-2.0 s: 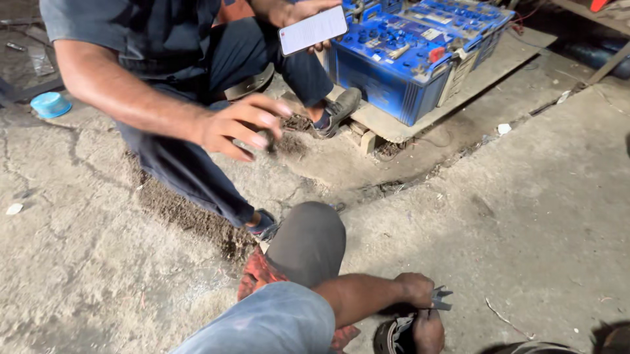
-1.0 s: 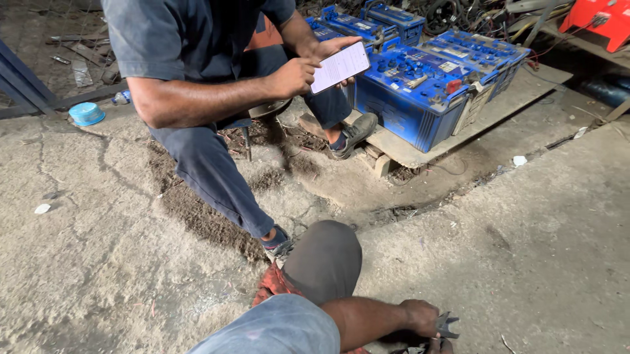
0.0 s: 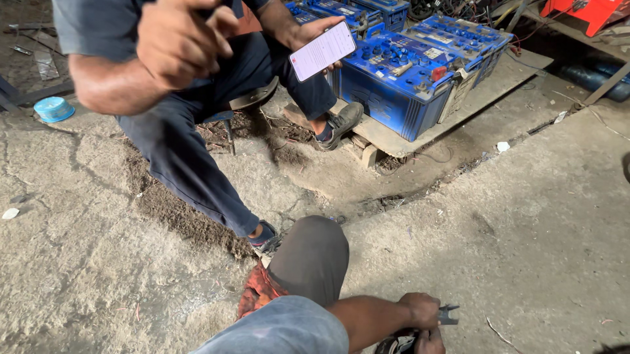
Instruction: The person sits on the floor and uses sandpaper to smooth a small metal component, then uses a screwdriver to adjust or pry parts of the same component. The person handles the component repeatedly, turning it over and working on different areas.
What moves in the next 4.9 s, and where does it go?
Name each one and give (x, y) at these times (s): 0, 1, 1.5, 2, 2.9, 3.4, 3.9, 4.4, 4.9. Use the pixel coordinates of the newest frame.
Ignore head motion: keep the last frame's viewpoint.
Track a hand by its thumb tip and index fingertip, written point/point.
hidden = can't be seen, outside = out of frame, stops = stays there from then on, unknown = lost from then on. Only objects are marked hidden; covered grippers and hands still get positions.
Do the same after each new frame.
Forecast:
gray sandpaper sheet: (447, 315) (439, 320) (444, 312) (435, 312) (436, 320) (439, 334) (443, 328) (468, 316) (466, 312)
cylindrical metal housing with terminal: (397, 345) outside outside outside outside stops
left hand: (438, 326)/(433, 315) (431, 325)/(426, 320) (438, 314)/(435, 305) (434, 332)/(426, 317) (438, 311)/(436, 314) (444, 326)/(437, 317) (440, 316)/(434, 303) (448, 299)/(457, 298) (451, 307)/(452, 297)
right hand: (424, 315)/(430, 310) (416, 337)/(422, 336) (421, 337)/(423, 339) (421, 338)/(426, 339) (452, 339)/(446, 330) (455, 336)/(456, 333) (449, 337)/(457, 336) (471, 333)/(490, 327) (468, 325)/(508, 339)

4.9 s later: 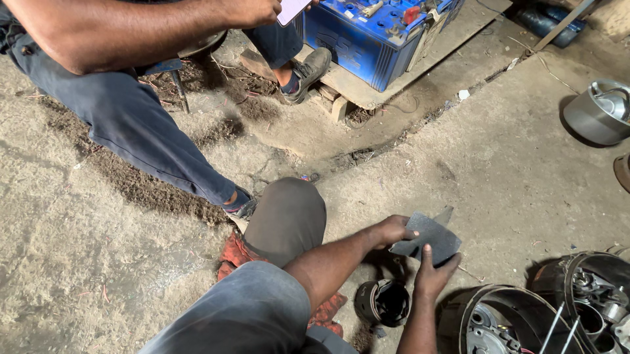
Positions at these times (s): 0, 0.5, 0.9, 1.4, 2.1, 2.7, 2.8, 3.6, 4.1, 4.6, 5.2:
gray sandpaper sheet: (428, 239) (429, 245) (444, 245) (435, 245) (410, 234) (411, 231) (405, 234) (399, 247) (404, 257) (403, 253) (398, 252)
cylindrical metal housing with terminal: (385, 303) (385, 303) (385, 303) (385, 303) (385, 303) (385, 303) (385, 303) (374, 303) (369, 305) (371, 305) (375, 303)
left hand: (417, 236)/(416, 228) (426, 242)/(424, 232) (428, 246)/(423, 247) (422, 254)/(422, 244) (414, 245)/(415, 231) (406, 247)/(402, 237) (403, 248)/(398, 238) (395, 260)/(392, 254) (396, 269)/(394, 259) (398, 267)/(394, 261) (393, 264)/(386, 260)
right hand: (431, 249)/(461, 256) (434, 254)/(431, 242) (452, 252)/(440, 241) (442, 252)/(438, 243) (413, 241)/(442, 229) (434, 297)/(446, 274) (489, 264)/(501, 249) (388, 275)/(388, 274) (385, 273)/(382, 282) (390, 274)/(382, 281) (393, 272)/(382, 278)

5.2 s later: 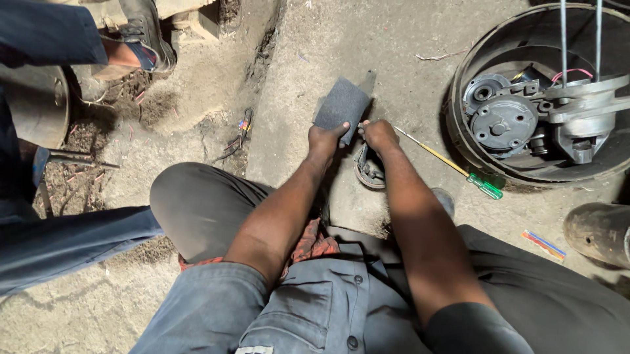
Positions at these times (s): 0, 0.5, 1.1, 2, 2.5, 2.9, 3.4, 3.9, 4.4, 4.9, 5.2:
gray sandpaper sheet: (343, 108) (344, 108) (347, 100) (348, 100) (355, 109) (350, 94) (347, 104) (330, 100) (345, 108) (343, 110) (346, 99)
left hand: (348, 125)/(344, 126) (349, 123)/(344, 132) (351, 120)/(341, 124) (349, 121)/(342, 111) (353, 126)/(345, 119) (350, 118)/(340, 111) (345, 127)/(334, 114) (339, 118)/(326, 117) (344, 133)/(330, 130) (345, 126)/(328, 117) (347, 120)/(330, 107)
right hand: (364, 123)/(363, 136) (362, 125)/(364, 136) (361, 125)/(364, 136) (361, 125)/(360, 137) (360, 124)/(360, 134) (360, 124)/(359, 133) (359, 123)/(360, 131) (359, 121)/(359, 127) (347, 115)/(355, 120) (351, 108)/(357, 121) (357, 115)/(361, 122)

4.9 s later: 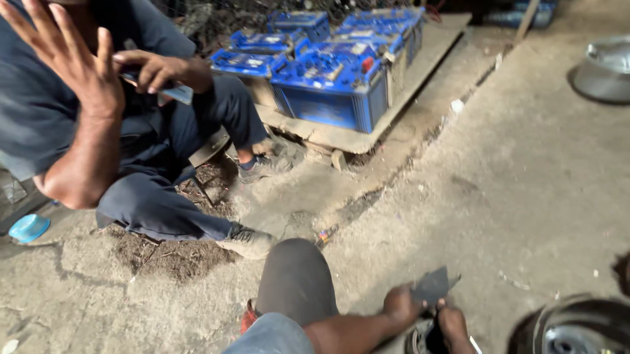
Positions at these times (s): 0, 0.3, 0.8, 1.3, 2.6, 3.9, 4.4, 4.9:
gray sandpaper sheet: (431, 287) (439, 281) (440, 280) (432, 281) (426, 294) (432, 295) (424, 298) (423, 295)
cylindrical metal housing with terminal: (421, 340) outside (426, 350) (427, 348) outside outside stops
left hand: (426, 299)/(415, 281) (431, 296)/(421, 276) (431, 296)/(422, 278) (427, 295)/(416, 285) (422, 307)/(417, 294) (426, 307)/(421, 292) (417, 310)/(414, 295) (416, 308)/(410, 293)
right hand: (438, 291)/(434, 304) (437, 300)/(434, 308) (441, 301)/(438, 306) (439, 298)/(437, 305) (434, 312)/(427, 322) stops

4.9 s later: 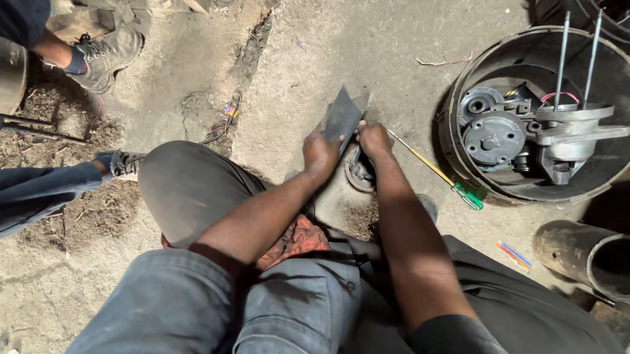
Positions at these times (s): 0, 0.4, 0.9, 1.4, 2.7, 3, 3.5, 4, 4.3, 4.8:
gray sandpaper sheet: (344, 116) (343, 116) (339, 120) (327, 86) (312, 92) (309, 92) (314, 106) (309, 114) (312, 114) (315, 98)
left hand: (341, 134)/(331, 121) (341, 133)/(332, 117) (339, 134)/(329, 116) (329, 109)/(316, 107) (310, 112)/(301, 109) (304, 114)/(302, 113) (305, 124)/(304, 123) (306, 123)/(307, 123) (307, 123)/(307, 123) (307, 118)/(308, 117)
right hand: (363, 123)/(360, 133) (361, 120)/(359, 131) (361, 120)/(358, 131) (359, 122)/(357, 130) (359, 121)/(362, 121) stops

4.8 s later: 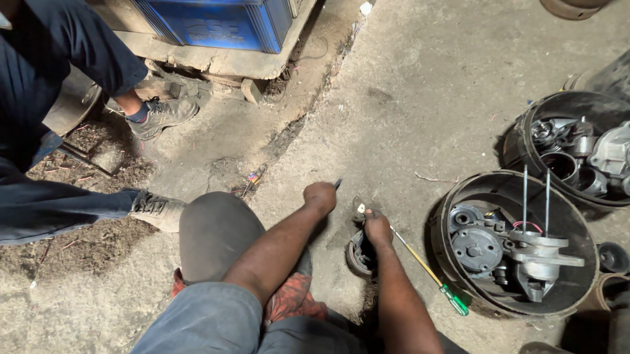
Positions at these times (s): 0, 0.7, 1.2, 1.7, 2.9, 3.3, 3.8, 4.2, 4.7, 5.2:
gray sandpaper sheet: (338, 184) (330, 190) (342, 184) (338, 191) (338, 199) (340, 199) (341, 196) (313, 111) (303, 104) (353, 235)
green-handled screwdriver: (433, 276) (433, 276) (433, 276) (433, 276) (433, 276) (433, 276) (433, 276) (433, 276) (433, 276) (401, 271)
left hand: (327, 197)/(326, 197) (324, 198)/(324, 199) (332, 196)/(331, 193) (330, 196)/(331, 196) (329, 204)/(329, 202) (331, 203)/(331, 201) (334, 202)/(332, 200) (319, 122)/(311, 110) (324, 97)/(310, 87) (347, 236)/(348, 226)
right hand: (368, 210)/(368, 212) (370, 211)/(370, 212) (371, 212)/(369, 215) (367, 218)/(371, 214) (367, 217)/(372, 213) (367, 217)/(372, 213) (368, 219)/(373, 215) (393, 233)/(399, 229) (434, 298)/(437, 295) (407, 283)/(412, 271)

